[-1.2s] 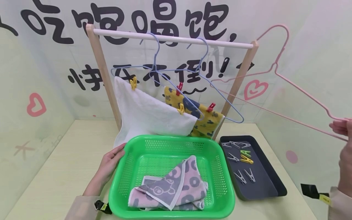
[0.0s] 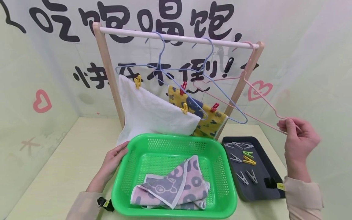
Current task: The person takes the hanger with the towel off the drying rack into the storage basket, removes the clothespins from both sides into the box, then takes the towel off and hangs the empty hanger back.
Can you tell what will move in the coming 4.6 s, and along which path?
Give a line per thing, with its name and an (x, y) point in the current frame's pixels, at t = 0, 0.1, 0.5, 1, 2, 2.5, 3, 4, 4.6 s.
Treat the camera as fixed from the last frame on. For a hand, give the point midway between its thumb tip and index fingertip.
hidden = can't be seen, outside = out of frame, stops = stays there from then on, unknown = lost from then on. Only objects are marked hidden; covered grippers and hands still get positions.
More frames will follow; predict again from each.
blue wire hanger: (202, 73) (202, 73) (202, 73) (202, 73) (203, 74) (214, 68) (229, 73) (280, 63) (309, 70)
yellow patterned towel: (200, 114) (200, 114) (200, 114) (200, 114) (200, 114) (206, 114) (215, 120) (235, 117) (249, 130)
red clothespin: (215, 108) (215, 108) (215, 108) (215, 108) (215, 108) (224, 106) (239, 113) (274, 119) (300, 132)
red clothespin: (183, 88) (183, 88) (183, 88) (183, 88) (183, 88) (190, 84) (202, 89) (229, 83) (246, 93)
right hand: (281, 118) (276, 119) (261, 121) (252, 107) (222, 98) (234, 95) (252, 102) (299, 108) (328, 120)

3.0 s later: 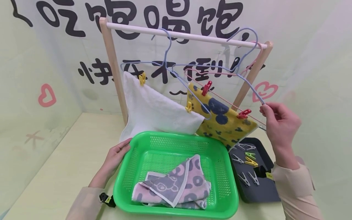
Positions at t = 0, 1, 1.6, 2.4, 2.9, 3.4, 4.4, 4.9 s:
blue wire hanger: (235, 73) (290, 64) (319, 72) (278, 87) (246, 82) (206, 116) (184, 133) (182, 138)
yellow patterned towel: (220, 120) (240, 118) (255, 131) (233, 142) (199, 140) (186, 169) (177, 183) (178, 187)
red clothespin: (244, 114) (281, 121) (307, 135) (279, 141) (251, 136) (224, 154) (205, 165) (207, 172)
red clothespin: (207, 88) (236, 83) (253, 94) (223, 109) (194, 110) (173, 139) (164, 154) (162, 166)
left hand: (127, 142) (127, 142) (127, 142) (127, 141) (127, 142) (127, 142) (120, 146) (118, 160)
right hand: (258, 103) (307, 111) (337, 124) (305, 125) (270, 119) (234, 139) (211, 152) (209, 156)

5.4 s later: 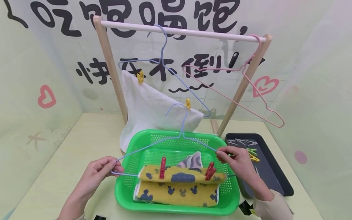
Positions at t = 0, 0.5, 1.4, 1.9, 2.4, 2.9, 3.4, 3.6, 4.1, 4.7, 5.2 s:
blue wire hanger: (181, 137) (178, 143) (176, 141) stops
red clothespin: (210, 171) (208, 175) (207, 168) (207, 166) (209, 161) (234, 148) (255, 154) (259, 159) (266, 174) (266, 180) (265, 179)
right hand: (212, 154) (207, 158) (202, 160) (202, 160) (206, 153) (231, 147) (249, 152) (253, 158) (259, 173) (259, 176) (253, 161)

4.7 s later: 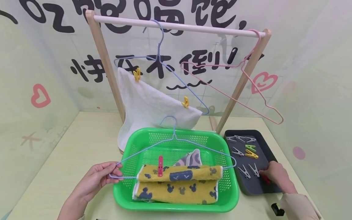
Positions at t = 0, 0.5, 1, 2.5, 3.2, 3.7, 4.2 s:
red clothespin: (160, 166) (161, 165) (161, 166) (160, 166) (162, 164) (167, 159) (210, 153)
right hand: (258, 173) (252, 158) (219, 148) (156, 160) (156, 161) (163, 157) (206, 150)

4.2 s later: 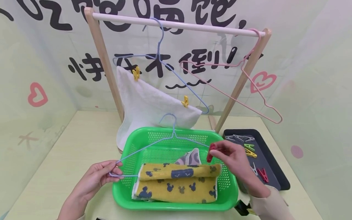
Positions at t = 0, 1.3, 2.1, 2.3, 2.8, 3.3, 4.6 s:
blue wire hanger: (174, 137) (174, 136) (172, 135) (172, 135) (171, 133) (170, 126) (164, 126)
yellow patterned towel: (177, 183) (178, 182) (178, 181) (178, 181) (178, 181) (176, 176) (177, 174)
red clothespin: (211, 153) (253, 185) stops
right hand: (206, 150) (244, 184) (243, 177) (236, 166) (212, 165) (207, 165) (208, 152)

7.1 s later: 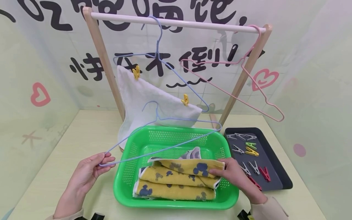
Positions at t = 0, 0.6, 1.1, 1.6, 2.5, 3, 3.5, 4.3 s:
blue wire hanger: (158, 120) (163, 128) (175, 139) (187, 144) (236, 140) (252, 119) (250, 74) (235, 62)
left hand: (104, 155) (106, 159) (112, 164) (120, 165) (118, 143) (122, 144) stops
right hand: (204, 169) (224, 143) (219, 160) (233, 166) (295, 177) (319, 160) (312, 124) (280, 105)

